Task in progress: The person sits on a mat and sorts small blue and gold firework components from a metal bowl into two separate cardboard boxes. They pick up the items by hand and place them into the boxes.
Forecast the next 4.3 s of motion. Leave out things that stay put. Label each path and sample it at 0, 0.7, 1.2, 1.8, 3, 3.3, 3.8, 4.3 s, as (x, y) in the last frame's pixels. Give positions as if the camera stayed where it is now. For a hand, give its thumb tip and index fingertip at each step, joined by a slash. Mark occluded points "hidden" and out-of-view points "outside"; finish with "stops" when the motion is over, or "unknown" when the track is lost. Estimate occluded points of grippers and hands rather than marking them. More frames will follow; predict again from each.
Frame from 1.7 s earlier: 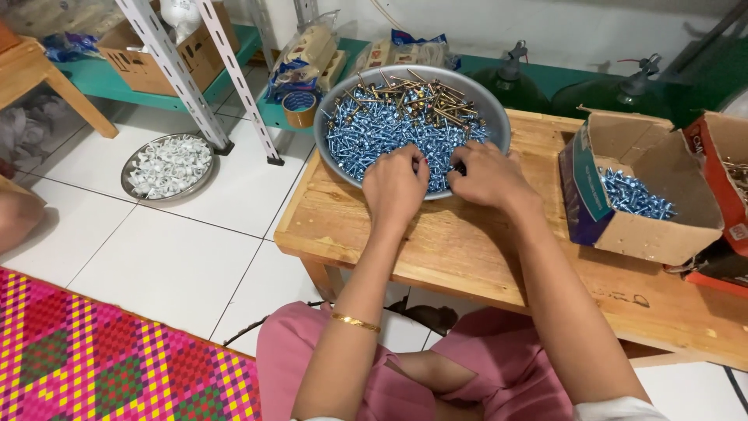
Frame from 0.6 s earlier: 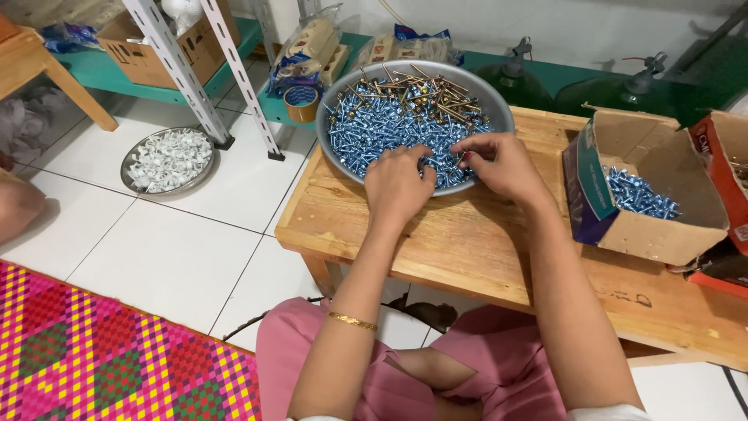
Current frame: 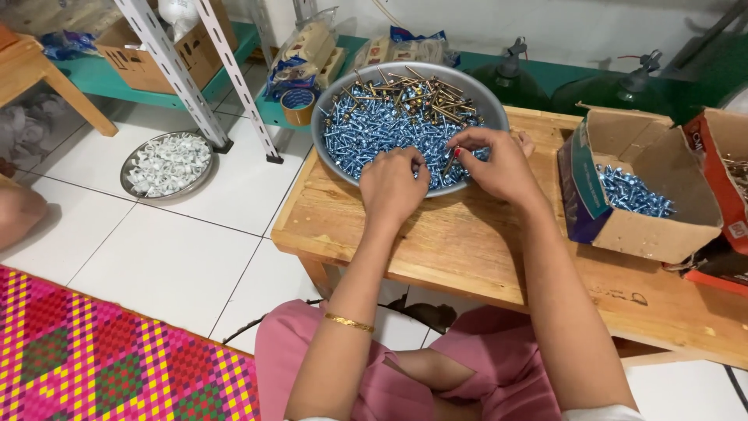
long gold screw: (449, 164) (432, 155) (455, 157) (496, 173) outside outside hidden hidden
small blue screw: hidden (418, 155) (414, 167) (446, 174) (726, 199) hidden hidden hidden
left hand: (420, 171)/(420, 169) (423, 168)/(424, 149) (418, 173)/(421, 162) (456, 179)/(454, 171) (732, 199)/(727, 200) (718, 214)/(695, 215) outside (642, 175)/(639, 169)
right hand: (458, 154)/(449, 145) (442, 161)/(427, 137) (454, 169)/(448, 152) (499, 179)/(502, 170) outside outside outside (697, 179)/(704, 185)

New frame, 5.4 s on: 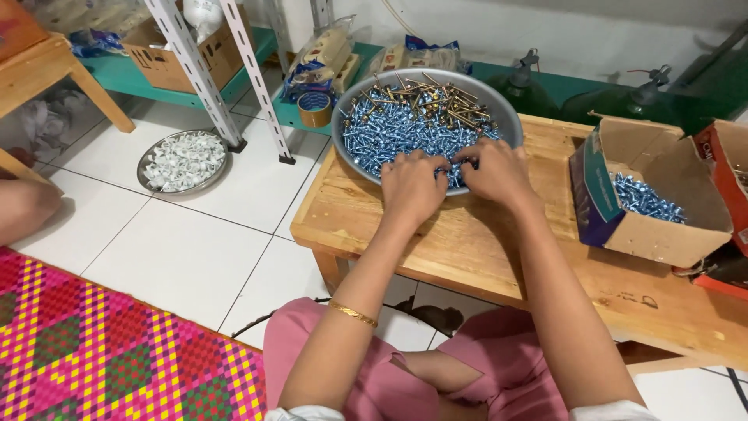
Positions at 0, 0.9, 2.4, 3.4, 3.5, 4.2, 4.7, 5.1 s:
long gold screw: hidden hidden hidden hidden (460, 165) (483, 131) (504, 129) (499, 127)
right hand: (467, 167)/(457, 164) (455, 171)/(461, 170) (460, 177)/(459, 180) (461, 175)/(463, 181) (462, 173)/(461, 175) (477, 138)/(474, 139) (509, 127)/(518, 111) (515, 125)/(519, 125)

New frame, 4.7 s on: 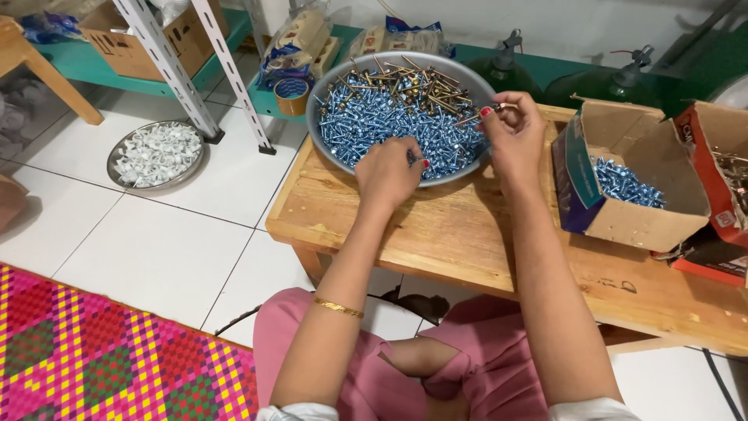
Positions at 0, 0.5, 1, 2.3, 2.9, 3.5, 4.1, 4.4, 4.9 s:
long gold screw: (480, 113) (476, 112) (446, 124) (739, 159) outside hidden hidden hidden hidden
small blue screw: (413, 157) (408, 158) (403, 151) (679, 165) hidden hidden hidden hidden hidden
left hand: (421, 166)/(418, 164) (411, 161)/(416, 156) (408, 160)/(413, 148) (700, 166)/(691, 163) (643, 173)/(658, 173) (668, 171)/(677, 168) (549, 143)/(549, 137) (459, 137)/(458, 136) (405, 148)/(405, 148)
right hand: (485, 111)/(494, 95) (491, 110)/(495, 110) (455, 143)/(458, 139) (736, 193)/(745, 190) outside outside (663, 154)/(670, 160) (528, 151)/(532, 153) (462, 139)/(462, 136)

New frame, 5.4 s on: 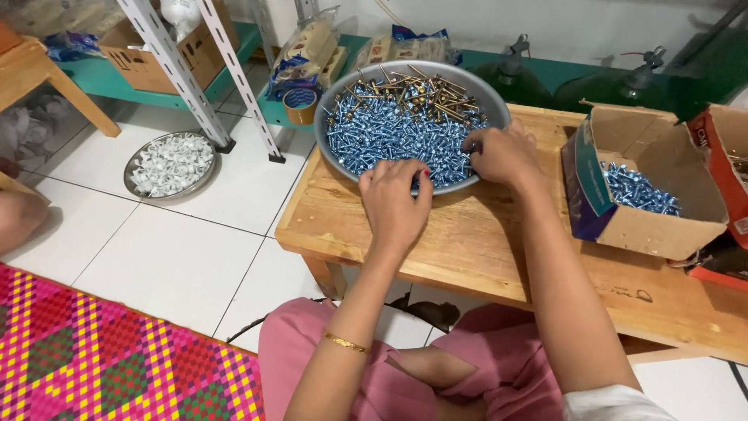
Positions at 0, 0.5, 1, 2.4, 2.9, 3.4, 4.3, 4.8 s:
long gold screw: hidden hidden (454, 162) (480, 143) (466, 147) (436, 152) (499, 139) (725, 109)
small blue screw: hidden hidden hidden (416, 158) (415, 158) (413, 157) (476, 159) (660, 138)
left hand: (425, 175)/(426, 176) (421, 177)/(424, 179) (431, 179)/(426, 164) (415, 168)/(419, 156) (410, 163)/(416, 140) (415, 162)/(411, 154) (478, 165)/(470, 156) (655, 149)/(653, 137)
right hand: (478, 154)/(469, 151) (476, 154)/(468, 155) (476, 154)/(473, 149) (489, 127)/(491, 113) (468, 145)/(464, 123) (442, 166)/(438, 143) (502, 154)/(503, 128) (723, 125)/(740, 100)

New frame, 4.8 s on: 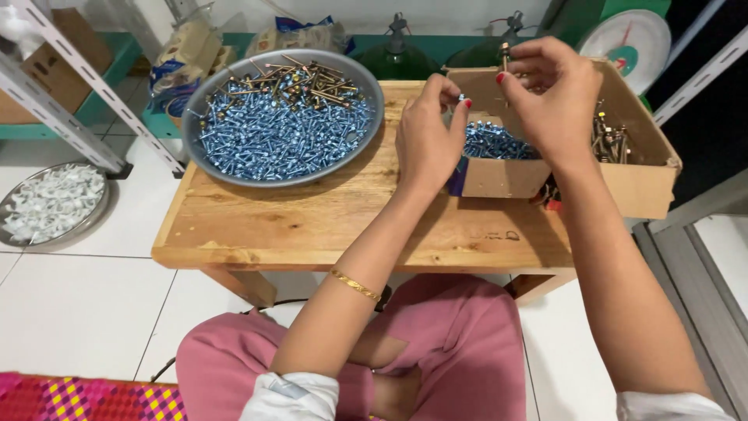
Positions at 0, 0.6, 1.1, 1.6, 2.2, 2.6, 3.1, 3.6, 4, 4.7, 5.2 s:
long gold screw: (505, 66) (559, 85) hidden hidden hidden hidden hidden hidden hidden hidden hidden
small blue screw: (462, 98) (522, 99) hidden hidden hidden hidden hidden hidden hidden hidden hidden
long gold screw: hidden hidden hidden hidden hidden hidden hidden hidden (310, 100) (319, 74) (293, 122)
small blue screw: hidden hidden hidden hidden hidden hidden hidden hidden hidden (286, 143) (267, 136)
left hand: (461, 109)/(455, 98) (515, 107)/(516, 102) (516, 117)/(507, 114) (507, 62)/(496, 78) (311, 110)/(309, 119) (296, 146)/(288, 133) (300, 151)/(295, 144) (299, 150)/(296, 145) (303, 158)/(302, 153) (292, 153)/(298, 143) (271, 139)/(267, 118)
right hand: (508, 80)/(512, 56) (571, 96)/(572, 84) (562, 98)/(560, 89) (553, 62)/(553, 59) (374, 111)/(372, 102) (322, 127)/(320, 122) (323, 132)/(326, 105) (326, 130)/(313, 110) (315, 102)/(310, 99) (330, 92)/(333, 91) (297, 140)/(296, 113)

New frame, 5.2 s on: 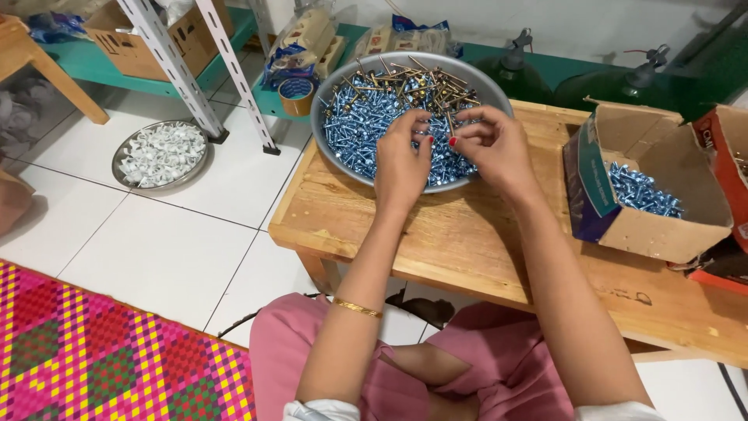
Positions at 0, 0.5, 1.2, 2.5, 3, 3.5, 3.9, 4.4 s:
long gold screw: (450, 125) (458, 136) (633, 138) outside hidden hidden hidden hidden
small blue screw: (423, 136) (423, 133) (583, 157) hidden hidden hidden hidden hidden
left hand: (426, 139)/(428, 118) (431, 141)/(431, 128) (580, 169)/(581, 154) (715, 196)/(700, 194) (698, 167)/(706, 161) (539, 157)/(541, 153) (457, 148)/(454, 147) (419, 151)/(414, 154)
right hand: (450, 144)/(455, 118) (457, 158)/(458, 137) (625, 171)/(637, 148) outside outside (649, 178)/(643, 164) (538, 154)/(532, 141) (464, 141)/(459, 134)

